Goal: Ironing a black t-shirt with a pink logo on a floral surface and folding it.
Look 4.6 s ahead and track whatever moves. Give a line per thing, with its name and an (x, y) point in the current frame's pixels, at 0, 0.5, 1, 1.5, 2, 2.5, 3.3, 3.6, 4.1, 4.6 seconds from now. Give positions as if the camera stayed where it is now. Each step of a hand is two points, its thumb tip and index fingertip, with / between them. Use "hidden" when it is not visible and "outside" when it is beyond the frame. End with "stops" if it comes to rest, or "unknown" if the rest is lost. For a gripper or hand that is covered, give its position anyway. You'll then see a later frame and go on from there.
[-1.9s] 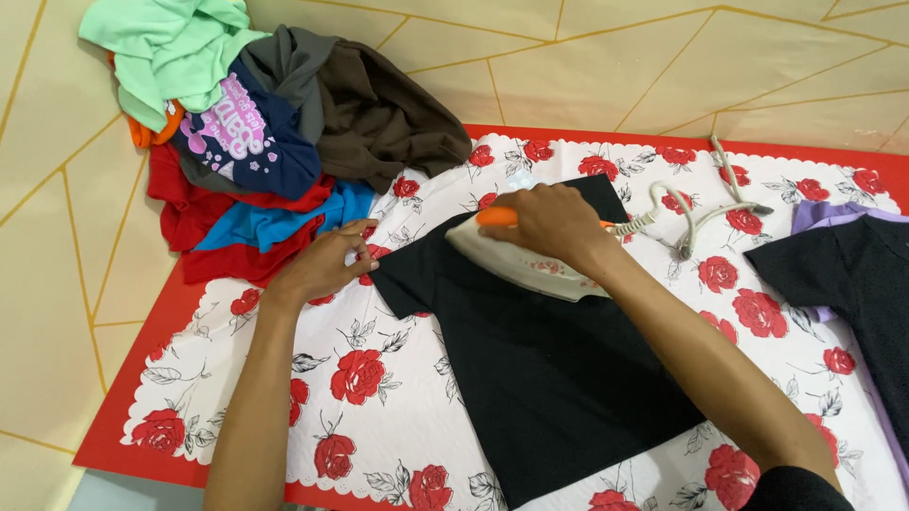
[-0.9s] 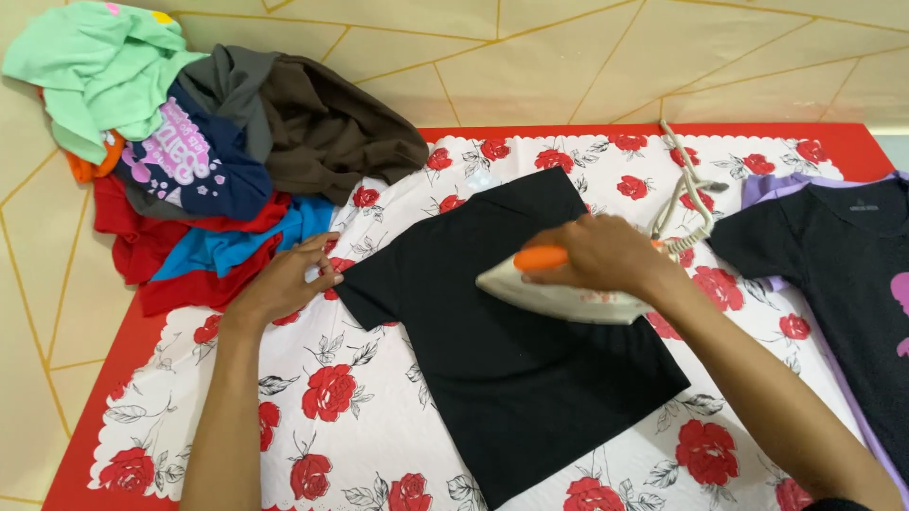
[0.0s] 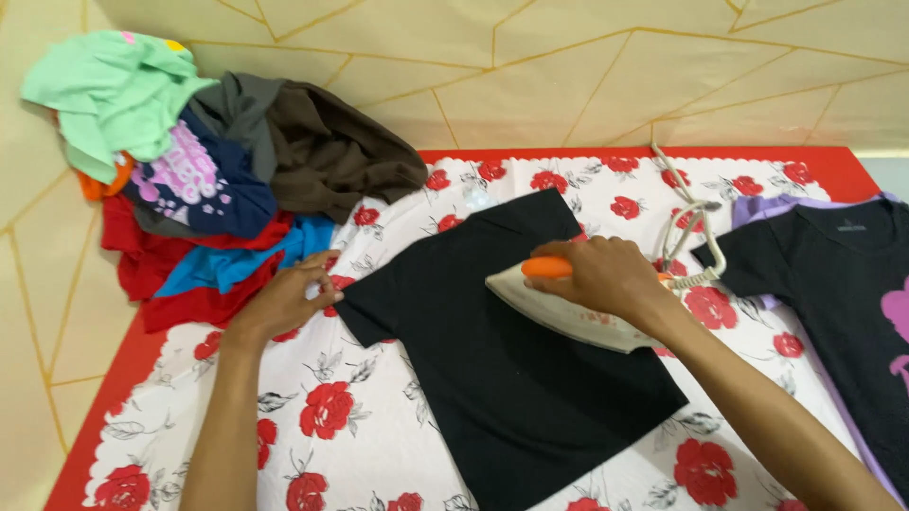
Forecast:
white iron with orange handle: (577, 298) (496, 262) (468, 265) (470, 262) (475, 271) (472, 287) (586, 402) (586, 293) (505, 261) (535, 248)
right hand: (529, 286)/(534, 262) (450, 244)/(452, 225) (421, 258)/(425, 239) (419, 250)/(424, 232) (421, 264)/(425, 244) (418, 292)/(421, 268) (544, 412)/(532, 375) (540, 273)/(546, 251) (456, 237)/(467, 220) (493, 207)/(510, 195)

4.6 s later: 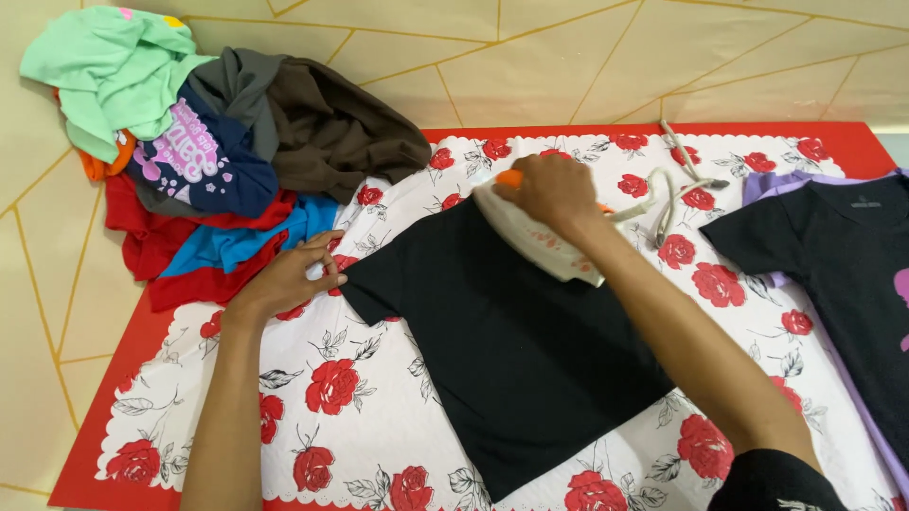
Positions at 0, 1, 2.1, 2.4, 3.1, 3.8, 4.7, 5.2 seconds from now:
white iron with orange handle: (541, 227) (594, 178) (565, 192) (574, 188) (597, 180) (583, 188) (539, 216) (519, 253)
right hand: (498, 186)/(516, 174) (552, 156)/(568, 136) (518, 183)/(524, 160) (526, 176)/(530, 152) (554, 159)/(565, 136) (540, 171)/(546, 146) (492, 187)/(502, 164) (473, 245)/(475, 223)

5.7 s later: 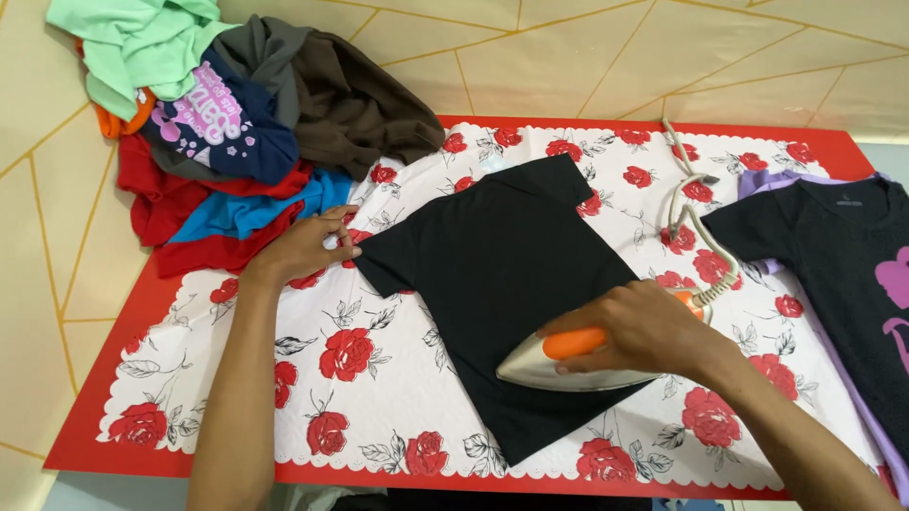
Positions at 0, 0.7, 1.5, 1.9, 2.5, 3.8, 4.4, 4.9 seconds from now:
white iron with orange handle: (596, 349) (502, 219) (537, 324) (554, 350) (577, 299) (593, 328) (625, 386) (652, 283)
left hand: (355, 255)/(355, 253) (353, 253)/(354, 255) (352, 252)/(351, 253) (351, 251)/(351, 251) (365, 250)/(367, 243) (489, 479)/(498, 430) (495, 500)/(505, 455) (500, 504)/(511, 462)
right hand: (560, 364)/(544, 332) (454, 195)/(463, 182) (502, 332)/(492, 310) (515, 377)/(504, 348) (529, 299)/(533, 274) (544, 334)/(539, 309) (587, 403)/(572, 365) (604, 267)/(611, 245)

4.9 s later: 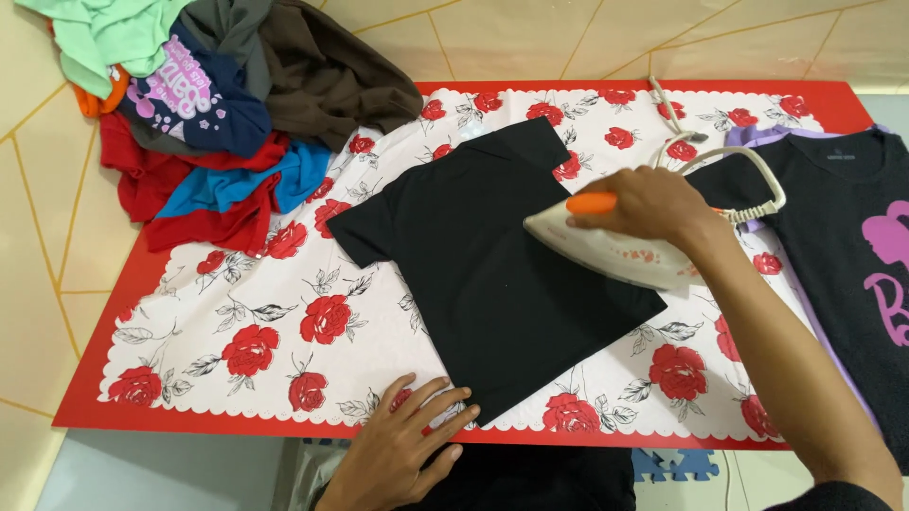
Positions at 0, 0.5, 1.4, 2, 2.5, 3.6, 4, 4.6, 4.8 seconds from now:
white iron with orange handle: (618, 238) (651, 296) (542, 226) (558, 294) (508, 182) (469, 206) (511, 282) (560, 345) (572, 270)
left hand: (462, 446)/(475, 409) (470, 452)/(479, 419) (465, 451)/(477, 418) (467, 453)/(482, 421) (465, 452)/(479, 418) (466, 448)/(478, 417) (418, 422)/(429, 403) (435, 409)/(440, 388) (472, 428)/(485, 402)
right hand: (569, 224)/(581, 203) (606, 291)/(603, 265) (493, 218)/(500, 199) (510, 300)/(513, 270) (458, 143)/(498, 138) (418, 197)/(431, 176) (463, 301)/(457, 273) (514, 368)/(508, 329) (515, 267)/(524, 238)

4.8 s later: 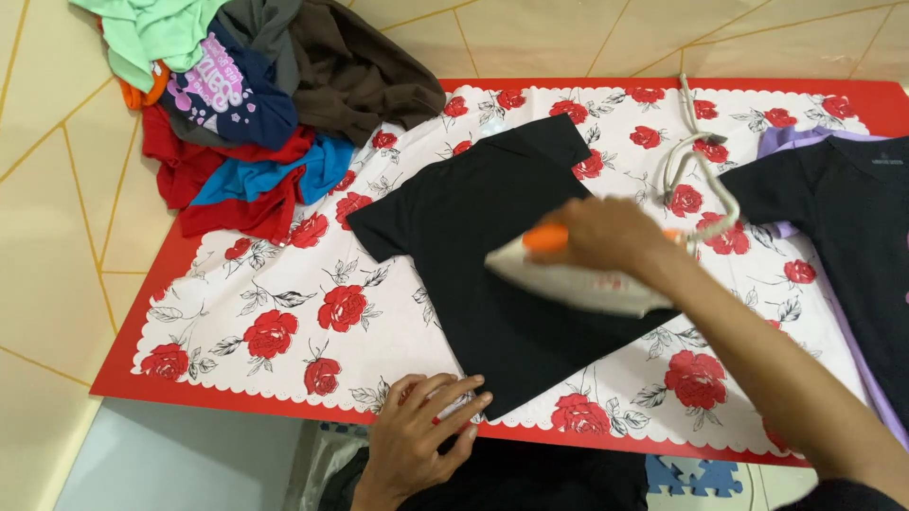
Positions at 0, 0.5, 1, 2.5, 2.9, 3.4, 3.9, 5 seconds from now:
white iron with orange handle: (582, 270) (603, 233) (651, 292) (486, 199) (483, 191) (475, 186) (446, 198) (440, 212)
left hand: (472, 421)/(485, 395) (477, 432)/(485, 405) (477, 432)/(485, 405) (362, 221)/(354, 209) (356, 211)/(344, 188) (354, 228)/(352, 201) (348, 230)/(351, 215) (350, 249)/(353, 247)
right hand: (524, 264)/(535, 235) (555, 237)/(559, 212) (610, 296)/(609, 268) (432, 194)/(448, 177) (432, 184)/(449, 168) (420, 176)/(436, 153) (399, 193)/(407, 174) (396, 224)/(394, 203)

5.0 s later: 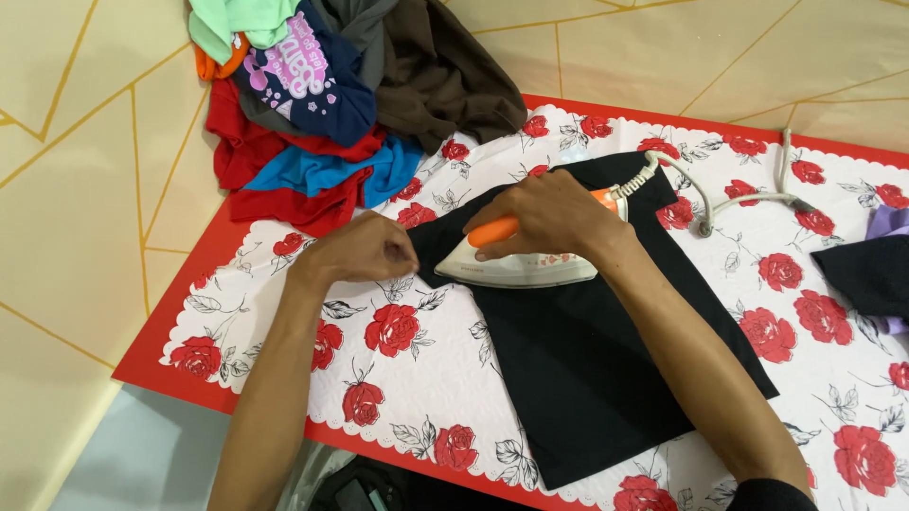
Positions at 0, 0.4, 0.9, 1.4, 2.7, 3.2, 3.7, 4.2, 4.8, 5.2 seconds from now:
white iron with orange handle: (525, 250) (511, 249) (505, 235) (490, 244) (519, 225) (535, 221) (514, 242) (506, 240) (570, 294) (642, 383)
left hand: (416, 272)/(418, 269) (401, 242)/(401, 237) (392, 224)/(397, 227) (386, 215)/(400, 202) (401, 218)/(408, 219) (411, 239)/(409, 233) stops
right hand: (476, 256)/(474, 230) (455, 248)/(464, 221) (461, 222)/(455, 201) (447, 234)/(449, 214) (479, 198)/(470, 182) (497, 197)/(487, 181) (478, 225)/(467, 209) (466, 216)/(455, 202) (536, 287)/(529, 262) (603, 397)/(590, 361)

